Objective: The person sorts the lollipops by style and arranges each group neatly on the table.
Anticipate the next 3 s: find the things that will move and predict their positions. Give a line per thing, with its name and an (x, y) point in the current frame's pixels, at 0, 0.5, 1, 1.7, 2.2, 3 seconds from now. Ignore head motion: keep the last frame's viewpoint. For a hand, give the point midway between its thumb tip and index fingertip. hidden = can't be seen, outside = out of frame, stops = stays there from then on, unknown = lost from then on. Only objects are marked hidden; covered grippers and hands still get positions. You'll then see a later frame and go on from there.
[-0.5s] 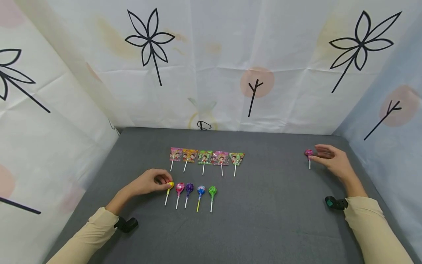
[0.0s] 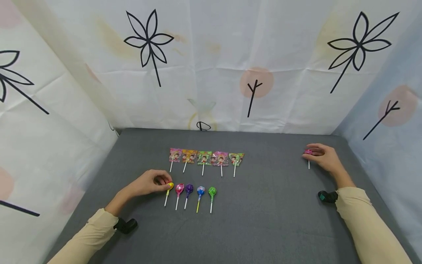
round magenta lollipop: (308, 154) (309, 155) (304, 158) (274, 173) (257, 179) (237, 189)
right hand: (306, 152) (307, 153) (303, 157) (273, 172) (255, 180) (236, 189)

